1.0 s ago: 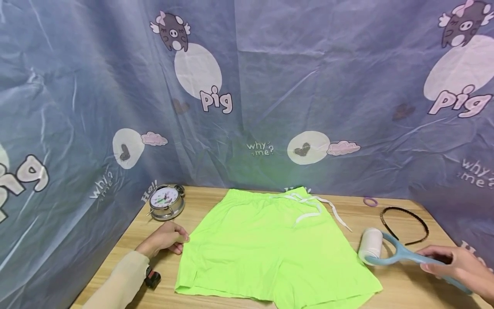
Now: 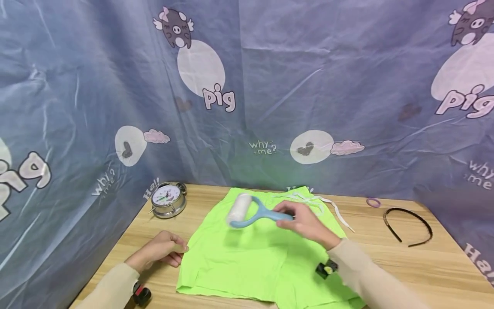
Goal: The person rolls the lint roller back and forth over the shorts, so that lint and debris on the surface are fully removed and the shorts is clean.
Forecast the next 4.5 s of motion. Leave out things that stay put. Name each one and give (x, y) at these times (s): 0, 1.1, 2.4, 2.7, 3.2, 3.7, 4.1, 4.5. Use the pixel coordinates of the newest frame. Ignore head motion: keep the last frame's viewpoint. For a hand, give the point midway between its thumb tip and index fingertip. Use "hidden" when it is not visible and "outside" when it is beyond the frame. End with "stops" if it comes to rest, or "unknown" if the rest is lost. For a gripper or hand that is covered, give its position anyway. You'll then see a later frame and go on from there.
blue-handled lint roller: (261, 213) (208, 258) (230, 260) (237, 261) (248, 263) (261, 264) (269, 266) (277, 268)
left hand: (189, 253) (181, 264) stops
right hand: (277, 223) (223, 265) (246, 269) (254, 270) (266, 271) (279, 273) (288, 275) (296, 278)

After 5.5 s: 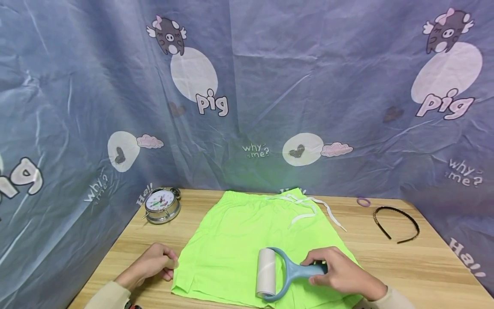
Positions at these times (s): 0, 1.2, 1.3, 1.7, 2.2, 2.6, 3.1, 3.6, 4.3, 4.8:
blue-handled lint roller: (293, 271) (325, 276) (327, 276) (338, 278) (357, 285) (370, 291) (387, 298) (405, 305) outside (412, 274)
right hand: (312, 280) (349, 285) (351, 286) (362, 289) (383, 298) (396, 301) outside outside outside unknown

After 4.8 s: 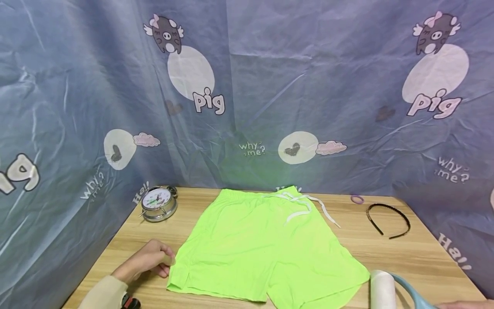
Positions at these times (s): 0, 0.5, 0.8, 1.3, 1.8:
blue-handled lint roller: (403, 267) (390, 236) (383, 220) (362, 214) (359, 220)

